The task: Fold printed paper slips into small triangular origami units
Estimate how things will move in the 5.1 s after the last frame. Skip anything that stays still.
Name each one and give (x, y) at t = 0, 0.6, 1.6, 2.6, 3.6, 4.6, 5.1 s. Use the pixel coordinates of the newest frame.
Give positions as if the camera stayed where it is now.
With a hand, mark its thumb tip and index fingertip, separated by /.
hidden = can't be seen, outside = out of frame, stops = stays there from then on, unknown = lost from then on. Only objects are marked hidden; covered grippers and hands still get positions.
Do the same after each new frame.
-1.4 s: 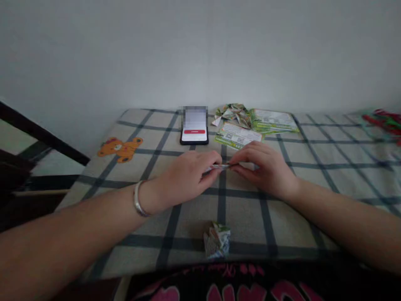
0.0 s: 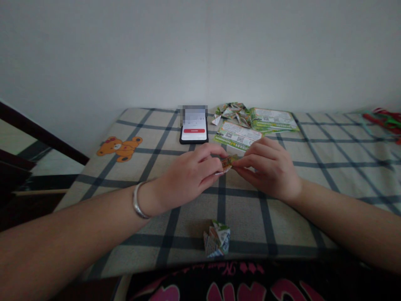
folded green and white printed paper slip: (224, 164) (222, 172) (216, 164) (222, 167) (221, 170) (221, 150) (221, 150)
left hand: (221, 172)/(219, 175) (221, 175)/(221, 172) (221, 172)/(218, 174) (220, 171)/(220, 170) (222, 173)/(215, 171) (211, 160)/(214, 143) (212, 160)/(214, 155)
right hand: (235, 168)/(237, 167) (232, 171)/(234, 171) (230, 172)/(233, 171) (231, 171)/(229, 166) (233, 172)/(231, 171) (241, 154)/(241, 156) (238, 159)/(236, 156)

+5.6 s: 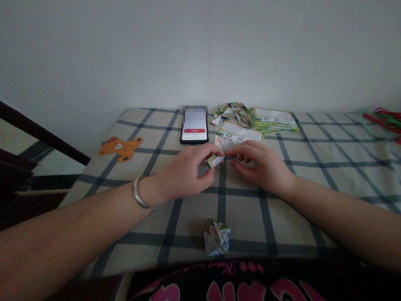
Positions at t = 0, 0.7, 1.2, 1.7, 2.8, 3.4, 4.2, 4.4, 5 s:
folded green and white printed paper slip: (216, 158) (217, 158) (221, 163) (221, 164) (227, 161) (220, 166) (217, 160) (216, 159) (219, 163)
left hand: (211, 168)/(222, 156) (213, 158)/(222, 157) (214, 160)/(217, 159) (220, 165)/(221, 163) (223, 170)/(223, 167) (229, 179)/(223, 163) (215, 167)/(223, 155) (215, 164)/(222, 152) (216, 170)/(212, 169)
right hand: (234, 163)/(227, 157) (232, 167)/(228, 164) (228, 176)/(226, 168) (234, 167)/(229, 166) (238, 164)/(237, 166) (238, 163)/(239, 166) (238, 162)/(236, 163) (236, 163)/(235, 165) (230, 169)/(229, 170)

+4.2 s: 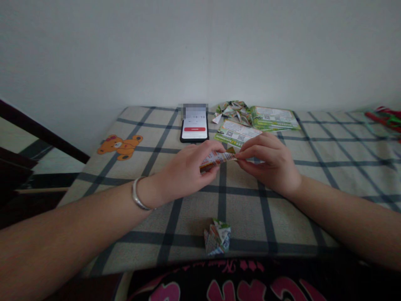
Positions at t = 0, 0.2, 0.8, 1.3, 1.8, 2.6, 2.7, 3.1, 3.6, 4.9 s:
left hand: (216, 166)/(224, 153) (216, 163)/(223, 150) (216, 169)/(212, 168) (217, 168)/(216, 166) (216, 167)/(215, 167) (209, 174)/(210, 172) (208, 175)/(207, 172) (210, 172)/(208, 172) (211, 163)/(217, 160) (217, 168)/(223, 154)
right hand: (239, 160)/(237, 161) (237, 162)/(236, 163) (231, 168)/(229, 168) (228, 166)/(231, 168) (228, 166)/(235, 168) (237, 174)/(230, 175) (237, 173)/(231, 175) (239, 170)/(234, 171) (231, 164)/(230, 163) (229, 169)/(230, 166)

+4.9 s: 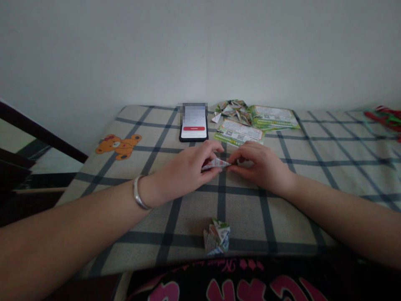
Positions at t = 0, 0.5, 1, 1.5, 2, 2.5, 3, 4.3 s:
folded green and white printed paper slip: (216, 163) (216, 158) (220, 158) (226, 160) (225, 159) (226, 158) (221, 161) (208, 176)
left hand: (217, 168)/(222, 153) (216, 163)/(217, 156) (216, 162)/(218, 159) (221, 167)/(215, 170) (219, 165)/(213, 167) (219, 165)/(217, 160) (221, 165)/(220, 164) (222, 166)/(221, 171)
right hand: (228, 168)/(230, 165) (234, 161)/(237, 159) (234, 161)/(233, 158) (233, 163)/(234, 164) (234, 162)/(234, 162) (233, 161)/(229, 157) (230, 164)/(230, 165) (234, 179)/(227, 173)

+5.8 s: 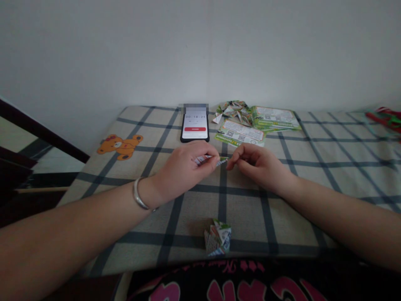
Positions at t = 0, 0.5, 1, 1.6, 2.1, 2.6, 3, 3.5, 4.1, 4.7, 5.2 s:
folded green and white printed paper slip: (210, 160) (215, 159) (223, 151) (221, 158) (219, 158) (218, 160) (217, 161) (209, 174) (208, 162) (214, 173) (214, 172)
left hand: (217, 159)/(217, 164) (221, 163)/(224, 159) (216, 160)/(221, 149) (212, 159)/(223, 151) (217, 158)/(223, 155) (221, 163)/(223, 161) (221, 163)/(223, 166) (224, 167)/(223, 170) (219, 164)/(219, 167) (223, 172)/(219, 177) (223, 172)/(221, 177)
right hand: (234, 165)/(233, 164) (231, 160)/(233, 161) (237, 146)/(243, 144) (229, 167)/(224, 156) (231, 169)/(227, 163) (231, 164)/(230, 166) (231, 166)/(229, 164) (232, 174)/(226, 169) (229, 172)/(229, 170) (230, 177)/(230, 176) (231, 177)/(231, 176)

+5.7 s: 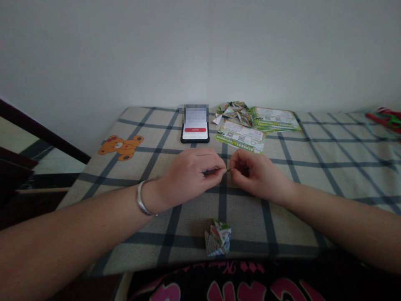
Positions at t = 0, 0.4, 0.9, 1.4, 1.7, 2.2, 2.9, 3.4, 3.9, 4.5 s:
folded green and white printed paper slip: (213, 171) (212, 169) (212, 168) (213, 162) (217, 157) (222, 155) (226, 154) (226, 153) (224, 159) (220, 162)
left hand: (223, 169)/(223, 174) (221, 168)/(222, 174) (221, 167)/(221, 172) (221, 163)/(222, 167) (211, 155)/(213, 150) (217, 154)/(215, 145) (222, 167)/(223, 145) (222, 167)/(224, 144) (217, 163)/(225, 147) (214, 162)/(217, 155)
right hand: (233, 175)/(233, 175) (233, 173)/(231, 172) (235, 171)/(232, 170) (227, 169)/(230, 167) (233, 158)/(237, 159) (229, 165)/(234, 152) (232, 160)/(229, 147) (231, 164)/(223, 146) (236, 162)/(222, 147) (234, 163)/(220, 154)

